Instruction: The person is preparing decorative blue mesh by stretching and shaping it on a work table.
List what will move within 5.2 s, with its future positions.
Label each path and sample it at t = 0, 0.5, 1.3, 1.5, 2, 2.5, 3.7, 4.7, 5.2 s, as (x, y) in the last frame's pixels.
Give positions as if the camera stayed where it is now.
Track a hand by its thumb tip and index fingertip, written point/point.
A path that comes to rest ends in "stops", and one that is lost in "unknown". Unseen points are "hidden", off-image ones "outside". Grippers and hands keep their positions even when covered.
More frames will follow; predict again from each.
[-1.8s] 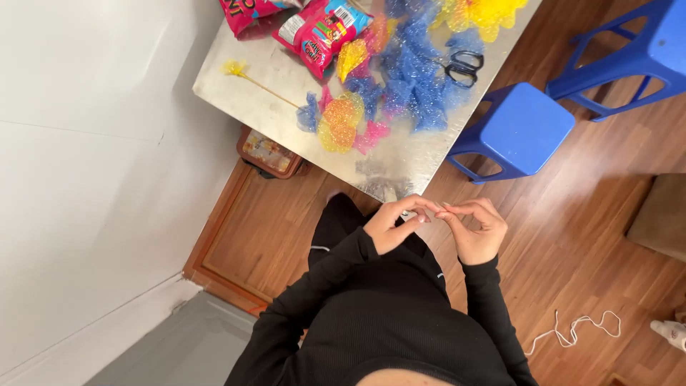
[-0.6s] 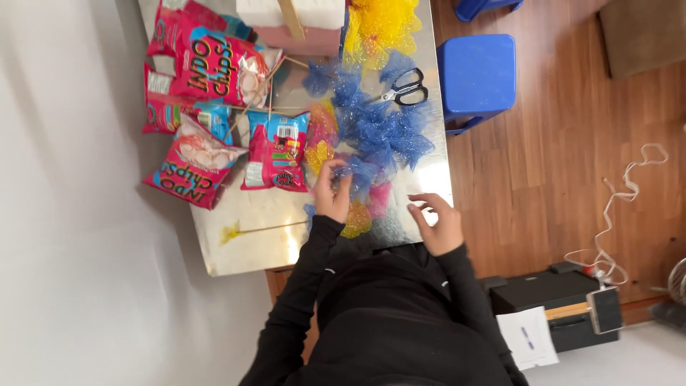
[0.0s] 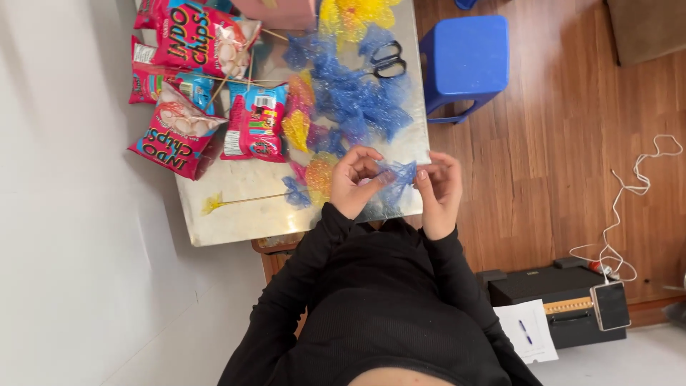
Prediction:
blue glitter mesh piece: (397, 180) (462, 233) (431, 245) (404, 226) (382, 186) (379, 182) (379, 182) (379, 182) hidden
blue glitter mesh piece: (297, 192) (297, 192) (297, 192) (297, 192) (295, 191) (294, 184) (393, 191) (431, 261) (380, 194)
left hand: (394, 176)/(380, 160) (466, 232)/(447, 210) (415, 250)/(411, 245) (380, 224)/(377, 222) (311, 189)/(290, 200) (309, 179)/(294, 188) (386, 188)/(388, 187) (398, 249)/(405, 250) (358, 203)/(351, 195)
right hand: (421, 170)/(431, 155) (480, 228)/(487, 235) (454, 219)/(450, 218) (422, 202)/(418, 201) (375, 189)/(391, 161) (352, 186)/(359, 163) (410, 193)/(418, 196) (466, 246)/(455, 247) (399, 178)/(399, 178)

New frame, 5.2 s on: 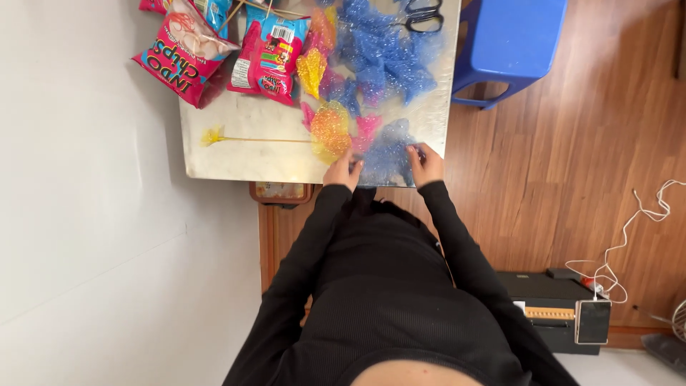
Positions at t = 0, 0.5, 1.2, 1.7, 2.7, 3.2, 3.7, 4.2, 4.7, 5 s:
blue glitter mesh piece: (386, 159) (373, 143) hidden hidden hidden hidden hidden hidden hidden hidden
blue glitter mesh piece: hidden (370, 74) (384, 66) (391, 138) (356, 133) (356, 133) (356, 133) (356, 133) hidden hidden
blue glitter mesh piece: hidden hidden hidden (343, 92) (343, 92) (339, 84) (357, 101) (352, 90) (363, 115) (369, 132)
left hand: (361, 163)/(356, 154) (371, 84)/(370, 58) (367, 47)/(371, 48) (379, 127)/(373, 130) (354, 120)/(353, 112) (322, 82)/(332, 69) (349, 88)/(335, 72) (322, 78)/(310, 68) (367, 121)/(358, 103) (349, 114)/(349, 112)
right hand: (409, 146)/(408, 146) (381, 116)/(402, 98) (415, 78)/(406, 80) (436, 131)/(424, 139) (388, 143)/(402, 122) (360, 114)/(364, 99) (360, 104)/(360, 100) (366, 105)/(385, 73) (368, 105)/(366, 109) (392, 124)/(387, 121)

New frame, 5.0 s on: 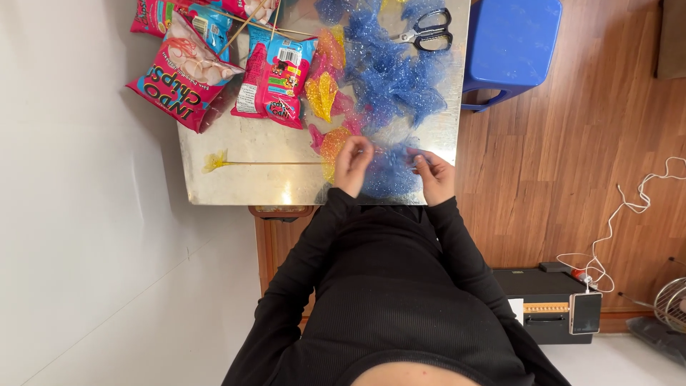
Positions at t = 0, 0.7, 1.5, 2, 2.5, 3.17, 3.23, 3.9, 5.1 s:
blue glitter mesh piece: hidden hidden (376, 111) (377, 112) (379, 130) (390, 160) (391, 161) (397, 167) (382, 143)
left hand: (372, 146)/(371, 144) (376, 149)/(383, 154) (360, 150)/(360, 139) (372, 130)/(370, 119) (384, 128)/(388, 130) (376, 143)/(371, 158) (378, 145)/(372, 163) (370, 165)/(373, 159) (370, 109)/(358, 87)
right hand: (416, 155)/(410, 151) (407, 169)/(428, 170) (417, 177)/(425, 161) (392, 121)/(401, 108) (381, 144)/(385, 136) (400, 174)/(406, 158) (401, 172)/(406, 158) (432, 158)/(427, 163) (386, 107)/(399, 94)

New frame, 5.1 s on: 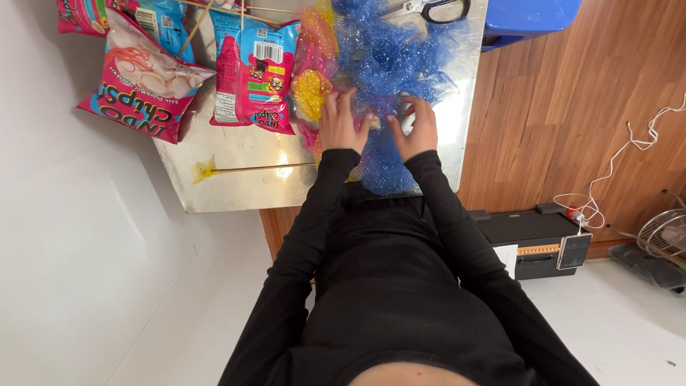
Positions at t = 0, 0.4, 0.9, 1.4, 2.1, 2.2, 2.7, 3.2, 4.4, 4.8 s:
blue glitter mesh piece: (377, 105) (369, 120) (336, 172) (372, 200) (388, 166) stops
blue glitter mesh bunch: hidden hidden hidden hidden hidden hidden hidden (390, 86) (390, 86) (378, 109)
left hand: (368, 114)/(354, 91) (328, 115)/(331, 113) (349, 176)/(328, 162) (381, 209)/(371, 195) (370, 177)/(371, 174) (367, 173)/(366, 168) (346, 152)/(330, 145) (371, 164)/(360, 176) (393, 116)/(383, 101) (380, 129)/(366, 105)
right hand: (388, 117)/(403, 101) (424, 122)/(418, 132) (385, 175)/(382, 141) (407, 217)/(403, 216) (431, 171)/(425, 174) (427, 168)/(422, 172) (406, 175)/(408, 172) (396, 202)/(419, 179) (393, 176)/(394, 161) (403, 158)/(402, 150)

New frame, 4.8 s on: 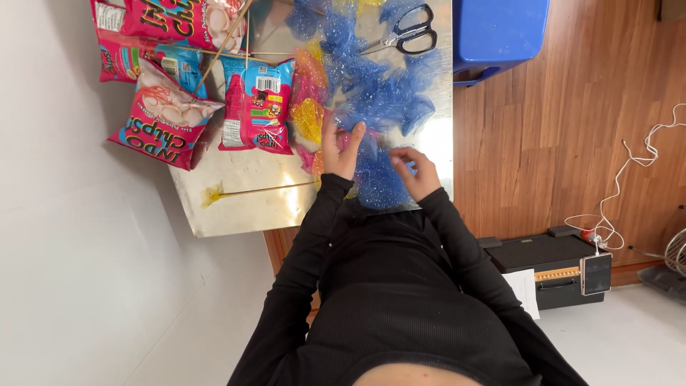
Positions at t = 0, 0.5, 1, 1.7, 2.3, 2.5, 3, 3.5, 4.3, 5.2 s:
blue glitter mesh bunch: (362, 116) (361, 142) (421, 142) (570, 244) (572, 374) outside outside (518, 375) (546, 269) (582, 338)
left hand: (361, 125)/(348, 108) (364, 148)/(346, 135) (325, 143)/(341, 141) (495, 213)/(503, 187) outside/(573, 379) outside outside (523, 352)/(537, 354) (588, 268)/(588, 278) (626, 383)/(667, 365)
right hand: (389, 158)/(388, 152) (412, 167)/(383, 124) (457, 141)/(445, 145) (606, 293)/(606, 306) outside outside outside outside (568, 302)/(565, 299) (611, 354)/(579, 368)

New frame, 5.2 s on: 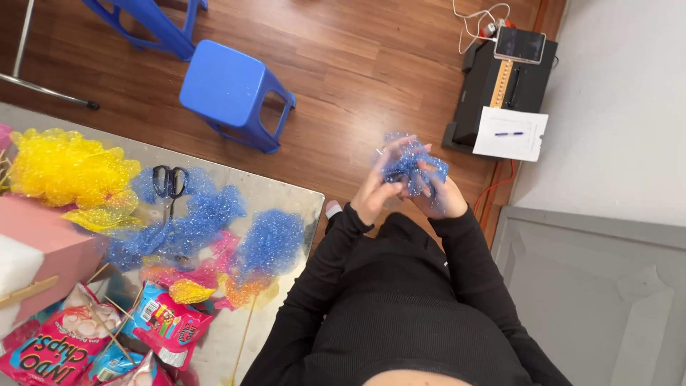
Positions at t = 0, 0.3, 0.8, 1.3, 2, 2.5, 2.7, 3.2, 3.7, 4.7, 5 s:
blue glitter mesh bunch: (413, 168) (444, 169) (503, 198) (568, 238) (542, 237) (547, 239) (537, 232) (582, 248) (583, 243) (559, 254) (492, 243)
left hand: (409, 179)/(413, 131) (448, 149)/(449, 153) (513, 178)/(508, 177) (548, 226)/(558, 223) (521, 226)/(514, 212) (564, 249)/(535, 221) (513, 224)/(514, 214) (583, 247)/(583, 225) (561, 261)/(522, 206) (552, 264)/(539, 241) (490, 252)/(479, 241)
right hand: (419, 159)/(425, 192) (447, 172)/(458, 194) (517, 220)/(512, 198) (609, 214)/(606, 214) (570, 225)/(561, 222) (544, 229)/(565, 211) (547, 232)/(559, 216) (586, 235)/(588, 228) (589, 228)/(594, 232) (579, 234)/(562, 234) (520, 227)/(512, 231)

